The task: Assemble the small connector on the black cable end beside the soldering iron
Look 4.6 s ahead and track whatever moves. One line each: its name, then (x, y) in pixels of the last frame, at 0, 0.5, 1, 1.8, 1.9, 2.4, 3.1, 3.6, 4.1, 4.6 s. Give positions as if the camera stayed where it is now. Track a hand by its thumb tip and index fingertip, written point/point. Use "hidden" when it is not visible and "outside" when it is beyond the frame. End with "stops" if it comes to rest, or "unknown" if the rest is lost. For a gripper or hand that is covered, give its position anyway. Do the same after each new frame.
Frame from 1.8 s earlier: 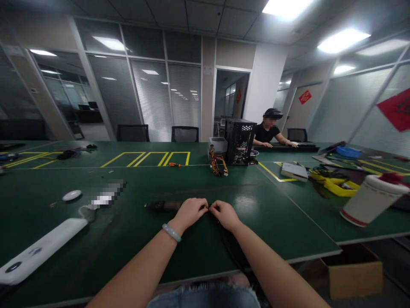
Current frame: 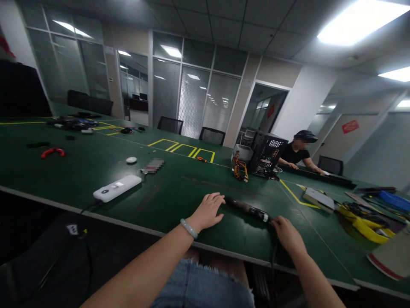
black and brown corded soldering iron: (246, 209) (316, 231) (316, 231) (305, 221) (297, 218) (278, 236) (398, 304) (333, 198) (226, 168) (219, 184)
left hand: (223, 216)/(226, 205) (223, 217)/(223, 209) (224, 217)/(224, 209) (224, 216)/(225, 210) (224, 216)/(225, 210) (228, 222)/(229, 204) (227, 222)/(228, 206) (228, 217)/(227, 199) (227, 218)/(229, 219) (228, 219)/(230, 220)
right hand: (274, 222)/(274, 226) (339, 258)/(345, 268) (339, 258)/(346, 269) (315, 233)/(323, 232) (310, 232)/(315, 229) (305, 258)/(299, 240) outside (382, 230)/(380, 205) (242, 176)/(240, 165) (230, 191)/(229, 183)

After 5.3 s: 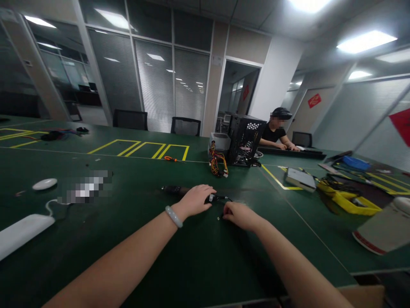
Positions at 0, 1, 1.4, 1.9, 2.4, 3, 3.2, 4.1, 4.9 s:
black and brown corded soldering iron: (189, 193) (178, 197) (178, 197) (172, 200) stops
left hand: (211, 205)/(217, 192) (204, 206)/(205, 201) (206, 206)/(207, 202) (202, 205)/(203, 202) (201, 208)/(203, 206) (204, 210)/(203, 208) stops
right hand: (225, 218)/(225, 216) (214, 201)/(212, 200) (214, 207)/(213, 206) (210, 205)/(209, 206) (210, 207)/(210, 208) (210, 209)/(209, 210) (209, 211)/(209, 210) stops

